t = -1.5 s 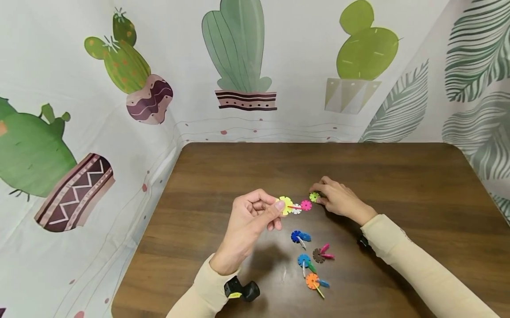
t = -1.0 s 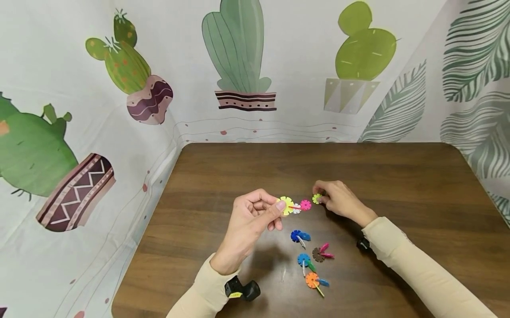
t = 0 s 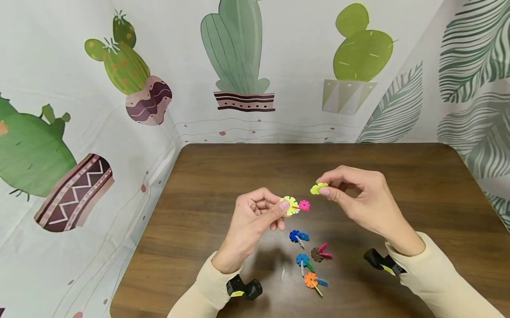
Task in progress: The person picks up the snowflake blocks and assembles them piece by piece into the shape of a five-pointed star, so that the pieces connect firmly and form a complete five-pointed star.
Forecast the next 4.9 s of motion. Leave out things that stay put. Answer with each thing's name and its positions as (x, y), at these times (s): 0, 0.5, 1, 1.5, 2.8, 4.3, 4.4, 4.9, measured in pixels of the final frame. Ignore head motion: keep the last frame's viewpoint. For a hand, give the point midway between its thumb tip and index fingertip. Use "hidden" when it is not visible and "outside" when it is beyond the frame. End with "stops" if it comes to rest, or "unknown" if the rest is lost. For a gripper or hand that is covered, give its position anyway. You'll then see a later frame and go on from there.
yellow and red snowflake block assembly: (290, 206) (295, 210) (298, 212) (298, 216) (296, 213) (288, 207) stops
yellow-green snowflake block: (319, 188) (311, 202) (311, 204) (310, 209) (308, 207) (301, 201) (300, 201) (298, 198)
left hand: (287, 207) (292, 211) (295, 213) (294, 215) (293, 212) (287, 205) stops
right hand: (320, 191) (311, 205) (311, 211) (311, 215) (308, 212) (304, 205) (306, 205) (309, 202)

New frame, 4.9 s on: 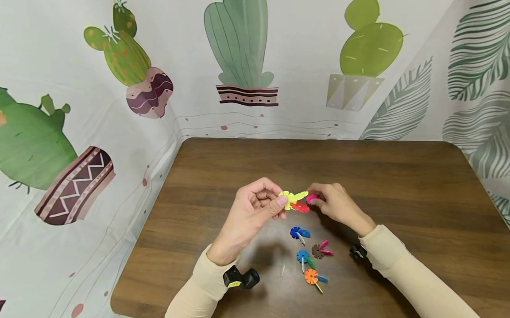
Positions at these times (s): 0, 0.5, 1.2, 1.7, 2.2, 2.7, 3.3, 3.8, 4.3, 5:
yellow and red snowflake block assembly: (288, 201) (286, 199) (291, 207) (290, 208) (293, 211) (292, 211) (297, 224) (300, 230) (290, 223) (289, 225)
yellow-green snowflake block: (301, 195) (297, 195) (304, 207) (304, 209) (306, 210) (305, 212) (303, 217) (298, 226) (288, 217) (288, 218)
pink snowflake block: (312, 200) (323, 190) (325, 204) (324, 206) (324, 207) (320, 208) (311, 210) (304, 214) (292, 206) (291, 206)
left hand: (287, 200) (285, 198) (289, 211) (290, 213) (292, 215) (292, 215) (303, 215) (306, 218) (294, 208) (292, 208)
right hand: (311, 198) (323, 192) (327, 210) (325, 212) (323, 215) (318, 216) (312, 215) (311, 218) (325, 231) (324, 251)

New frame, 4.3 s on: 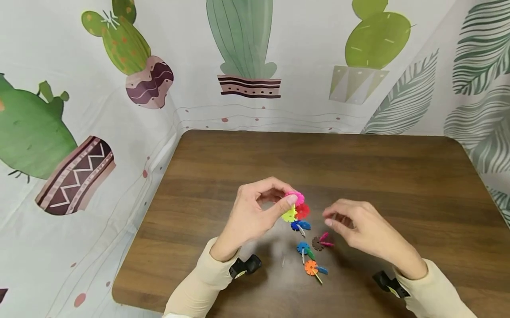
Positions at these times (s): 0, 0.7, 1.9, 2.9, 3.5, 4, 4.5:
yellow and red snowflake block assembly: (293, 215) (292, 217) (300, 228) (296, 230) (281, 221) (280, 223) (279, 226)
yellow-green snowflake block: (292, 208) (291, 210) (300, 222) (298, 225) (295, 215) (293, 217) (290, 220)
pink snowflake block: (296, 198) (294, 198) (311, 213) (312, 219) (314, 219) (312, 221) (311, 223)
brown and pink snowflake block cluster: (322, 242) (326, 240) (327, 209) (325, 212) (326, 212) (325, 216) (321, 221)
left hand: (297, 200) (295, 200) (310, 214) (311, 216) (312, 219) (312, 222) (309, 224)
right hand: (326, 223) (324, 242) (328, 207) (324, 207) (327, 217) (328, 219) (324, 223)

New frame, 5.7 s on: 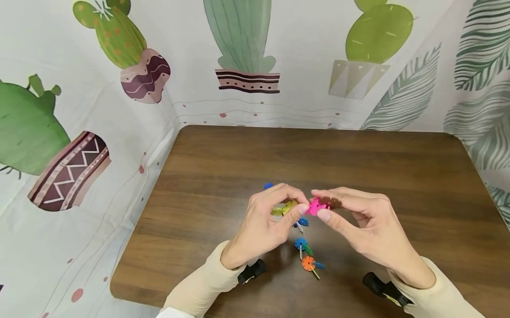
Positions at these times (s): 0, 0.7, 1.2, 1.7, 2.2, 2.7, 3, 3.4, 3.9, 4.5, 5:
yellow and red snowflake block assembly: (277, 212) (274, 207) hidden hidden hidden (275, 206) (283, 213) (278, 210) (269, 203) (272, 208) (273, 206)
yellow-green snowflake block: (290, 208) (288, 207) (288, 211) (290, 214) (292, 207) (289, 205) (292, 207) (279, 205) (269, 200) (272, 204) (273, 202)
brown and pink snowflake block cluster: (323, 206) (323, 205) (324, 208) (324, 212) (323, 203) (313, 201) (308, 205) (288, 194) (269, 185) stops
left hand: (310, 209) (306, 211) (307, 214) (308, 216) (312, 207) (305, 200) (305, 207) (283, 193) (258, 182) stops
right hand: (320, 210) (322, 208) (322, 216) (321, 217) (319, 205) (309, 189) (301, 197) (307, 186) (304, 183) (293, 195) (299, 195)

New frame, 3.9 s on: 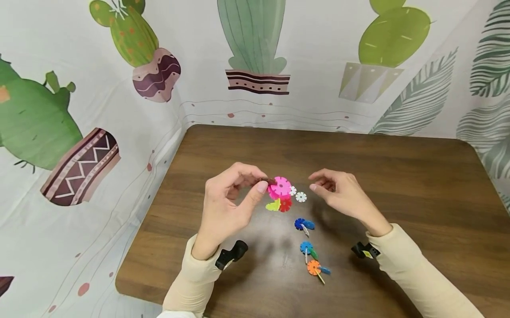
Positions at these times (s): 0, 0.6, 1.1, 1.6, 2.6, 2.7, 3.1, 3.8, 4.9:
yellow and red snowflake block assembly: (278, 206) (282, 211) (282, 209) (283, 206) (294, 215) (295, 216) (299, 215) (304, 220) (311, 224)
brown and pink snowflake block cluster: (279, 187) (281, 191) (281, 190) (282, 187) (298, 197) (300, 198) (302, 200) (304, 204) (307, 209)
white snowflake block: (300, 197) (300, 197) (306, 197) (315, 191) (324, 205) (325, 205) (329, 204) (329, 209) (331, 210)
left hand: (268, 184) (268, 188) (268, 187) (271, 184) (290, 192) (291, 193) (298, 197) (306, 208) (310, 214)
right hand: (312, 186) (299, 198) (305, 198) (314, 192) (317, 208) (317, 209) (322, 209) (323, 216) (323, 219)

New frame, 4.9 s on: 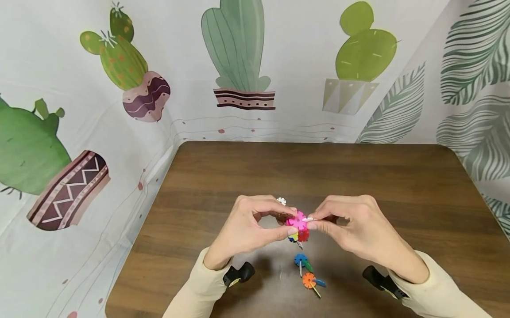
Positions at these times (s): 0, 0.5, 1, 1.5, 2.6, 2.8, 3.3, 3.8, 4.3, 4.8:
yellow and red snowflake block assembly: (299, 236) (297, 233) (290, 230) (278, 220) (278, 222) (279, 222) (280, 223) (282, 227) (284, 231) (289, 235)
brown and pink snowflake block cluster: (295, 221) (286, 214) (278, 212) (259, 199) (262, 201) (262, 201) (263, 201) (268, 206) (273, 211) (280, 218)
white snowflake block: (308, 219) (301, 212) (297, 211) (277, 197) (279, 199) (280, 199) (281, 199) (286, 204) (291, 210) (296, 218)
blue and white snowflake block cluster: (296, 241) (296, 241) (296, 241) (296, 241) (300, 235) (301, 232) (308, 211) (315, 207) (325, 204) (320, 212)
left hand: (297, 226) (300, 219) (291, 215) (273, 201) (275, 203) (276, 204) (278, 205) (282, 209) (287, 214) (293, 222)
right hand: (310, 229) (305, 222) (311, 216) (307, 217) (301, 236) (304, 232) (306, 211) (317, 210) (327, 206) (321, 212)

